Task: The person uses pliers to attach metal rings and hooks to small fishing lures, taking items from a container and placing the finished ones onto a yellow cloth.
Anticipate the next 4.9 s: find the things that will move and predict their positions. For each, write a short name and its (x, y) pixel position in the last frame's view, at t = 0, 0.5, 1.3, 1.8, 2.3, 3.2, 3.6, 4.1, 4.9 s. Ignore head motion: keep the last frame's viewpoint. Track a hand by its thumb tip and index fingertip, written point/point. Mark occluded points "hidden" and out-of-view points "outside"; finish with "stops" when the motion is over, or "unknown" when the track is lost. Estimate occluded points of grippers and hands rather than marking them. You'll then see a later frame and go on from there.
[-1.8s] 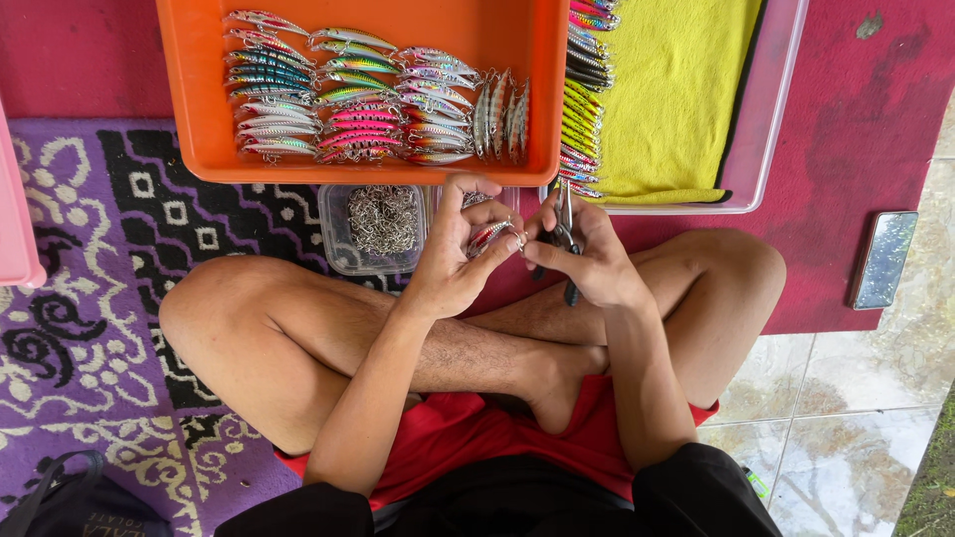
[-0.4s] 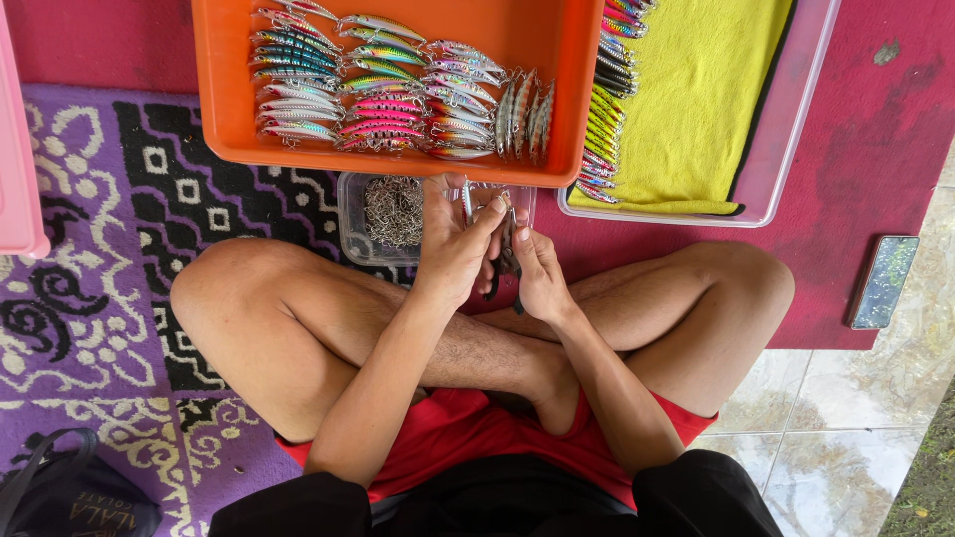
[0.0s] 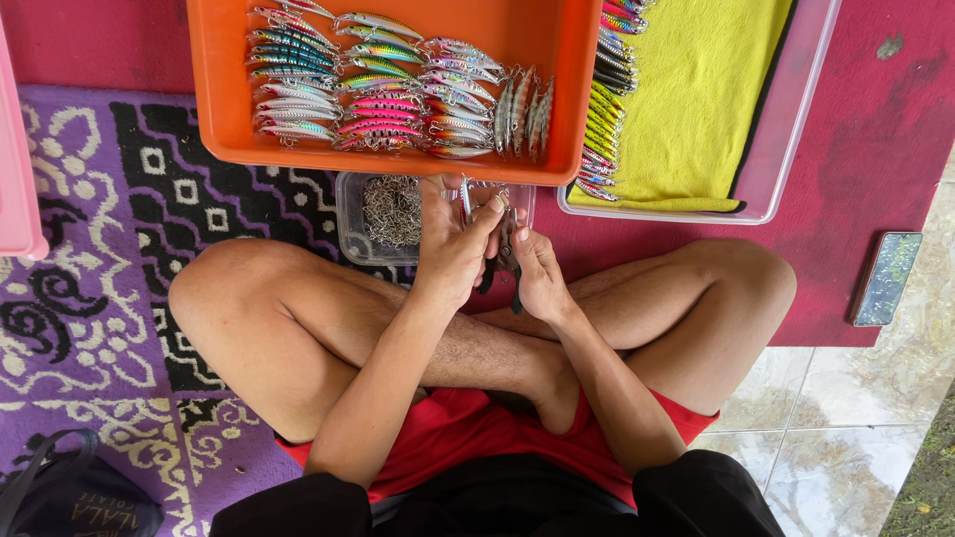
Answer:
black-handled metal pliers: (506, 251) (501, 247) (541, 248) (535, 255) (531, 253) (533, 245) (528, 241) (541, 270) (527, 237)
pink and silver fishing lure: (467, 201) (465, 200) (498, 201) (507, 196) (513, 199) (517, 201) (513, 197) (521, 197) (512, 191)
left hand: (496, 198)/(461, 181) (502, 200)/(464, 179) (499, 215)/(508, 182) (511, 232)/(511, 188) (515, 232)/(518, 206) (516, 230)/(519, 208) (517, 229)/(521, 208) (519, 228)/(524, 205) (513, 222)/(515, 196)
right hand: (507, 221)/(475, 264) (516, 228)/(487, 251) (559, 214)/(522, 247) (541, 227)/(517, 263) (537, 229)/(517, 270) (537, 229)/(537, 274) (529, 233)/(529, 261) (541, 230)/(521, 283) (531, 226)/(532, 268)

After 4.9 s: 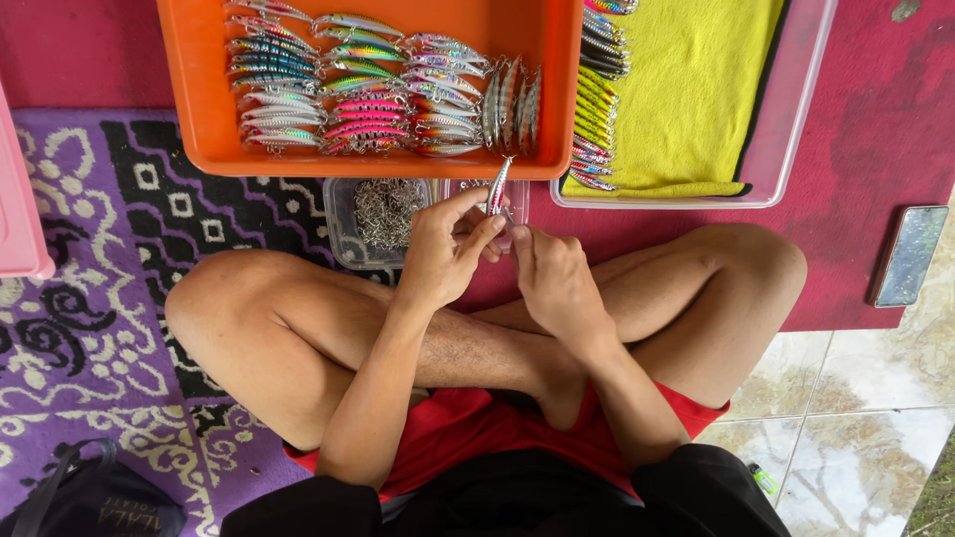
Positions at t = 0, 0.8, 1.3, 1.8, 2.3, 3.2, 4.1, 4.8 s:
black-handled metal pliers: (516, 234) (510, 227) (511, 227) (512, 227) (513, 249) (523, 242) (639, 184) (640, 169)
pink and silver fishing lure: (497, 188) (493, 187) (497, 187) (496, 187) (495, 190) (251, 6) (276, 11) (283, 6)
left hand: (500, 220)/(501, 192) (496, 219)/(500, 193) (501, 218)/(501, 188) (499, 221)/(499, 190) (497, 224)/(497, 201) (232, 9)/(242, 1) (238, 41)/outside (264, 33)/outside
right hand: (519, 223)/(523, 265) (512, 231)/(520, 255) (514, 227)/(522, 260) (518, 223)/(521, 261) (509, 223)/(513, 282) (523, 223)/(508, 271) (619, 178)/(609, 204) (625, 179)/(627, 170)

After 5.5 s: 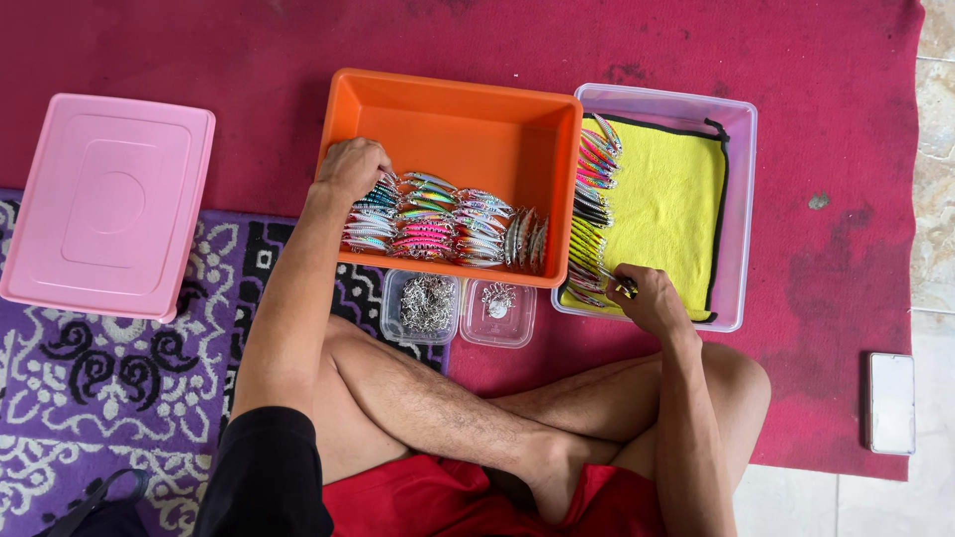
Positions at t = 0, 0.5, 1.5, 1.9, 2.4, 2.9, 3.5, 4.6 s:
black-handled metal pliers: (622, 283) (625, 283) (629, 282) (630, 282) (663, 286) (544, 349) hidden (529, 374)
pink and silver fishing lure: hidden hidden hidden hidden (616, 295) (507, 270) (465, 260) (463, 264)
left hand: (383, 174)/(389, 176) (386, 175)/(390, 173) (385, 177)/(391, 166) (385, 175)/(394, 162) (540, 299)/(552, 277) (511, 299)/(500, 276) (473, 277)/(465, 257) (472, 277)/(465, 256)
right hand: (607, 295)/(612, 290) (612, 298)/(615, 291) (617, 295)/(620, 292) (617, 293)/(620, 291) (634, 290)/(636, 290) (517, 334)/(519, 341) (512, 334)/(536, 330) (527, 396)/(527, 366)

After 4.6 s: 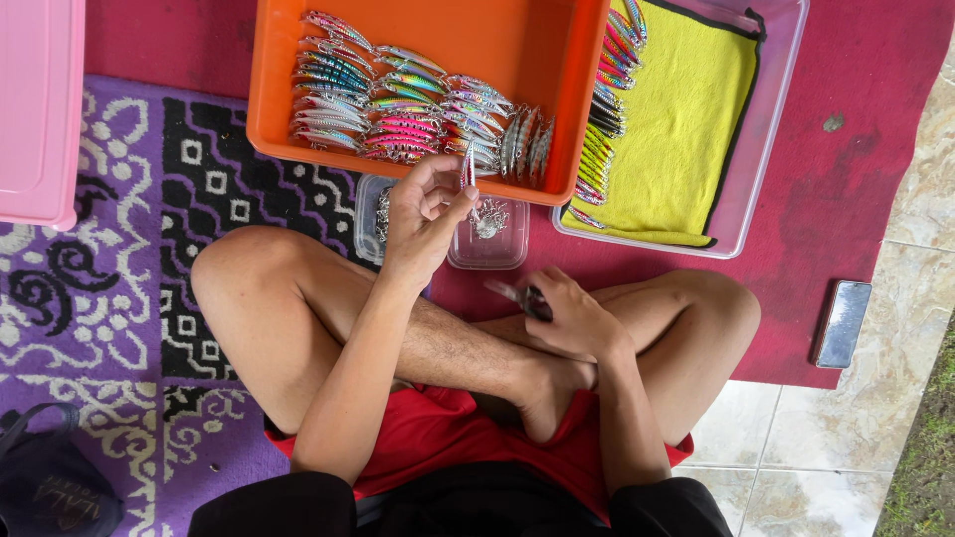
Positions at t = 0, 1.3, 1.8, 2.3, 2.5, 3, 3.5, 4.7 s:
black-handled metal pliers: (528, 301) (513, 266) (535, 267) (512, 266) (525, 268) (523, 259) (546, 252) (579, 233)
pink and silver fishing lure: (469, 172) (474, 171) (476, 177) (479, 180) (476, 181) (465, 184) (474, 206) (492, 223)
left hand: (479, 190)/(471, 162) (483, 190)/(474, 165) (486, 195)/(479, 172) (487, 198)/(483, 175) (484, 196)/(479, 175) (464, 194)/(470, 182) (514, 210)/(523, 198) (528, 229)/(529, 227)
right hand: (525, 325)/(525, 293) (499, 268)/(511, 260) (519, 269)/(526, 263) (499, 271)/(512, 260) (505, 268)/(510, 259) (510, 259)/(510, 251) (554, 258)/(536, 240) (543, 232)/(561, 222)

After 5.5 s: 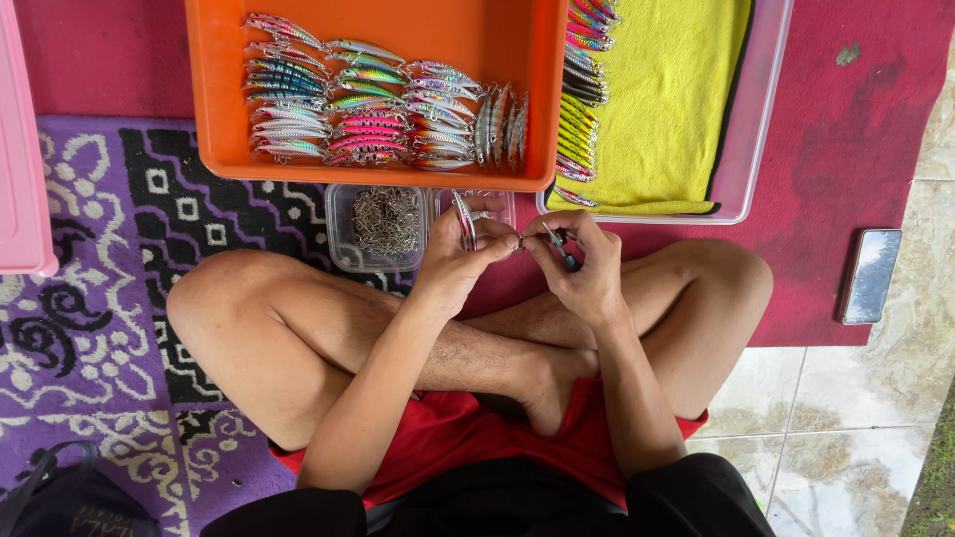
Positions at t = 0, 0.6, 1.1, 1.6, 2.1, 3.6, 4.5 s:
black-handled metal pliers: (561, 246) (554, 252) (543, 253) (511, 256) (504, 256) (525, 241) (512, 248)
pink and silver fishing lure: (464, 219) (461, 218) (462, 219) (441, 209) (438, 209) (471, 218) (475, 227)
small metal split ring: (519, 240) (517, 243) (515, 245) (501, 221) (498, 216) (523, 195) (506, 208)
left hand: (517, 240)/(502, 208) (516, 240)/(494, 198) (514, 236)/(493, 197) (496, 221)/(473, 182) (494, 220)/(471, 181) (482, 213)/(498, 193) (496, 217)/(505, 197)
right hand: (526, 237)/(541, 229) (518, 242)/(536, 233) (521, 234)/(526, 234) (526, 259)/(485, 262) (514, 253)/(478, 265) (534, 234)/(502, 253) (516, 240)/(486, 261)

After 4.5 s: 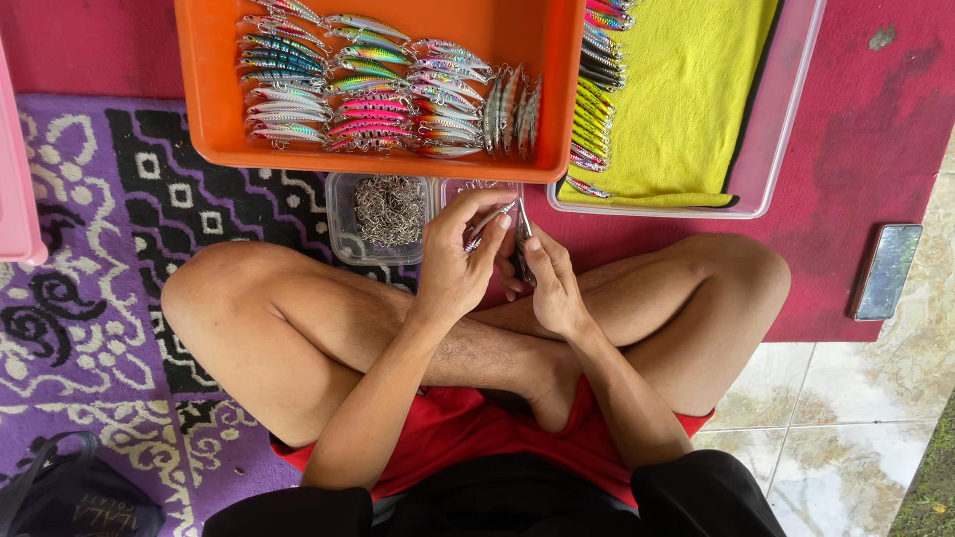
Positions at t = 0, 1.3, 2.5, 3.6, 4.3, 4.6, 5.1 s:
right hand: (528, 237)/(495, 257) (536, 238)/(526, 264) (539, 233)/(508, 258) (528, 244)/(528, 241) (529, 243)/(526, 247) (527, 240)/(528, 249) (537, 230)/(506, 259)

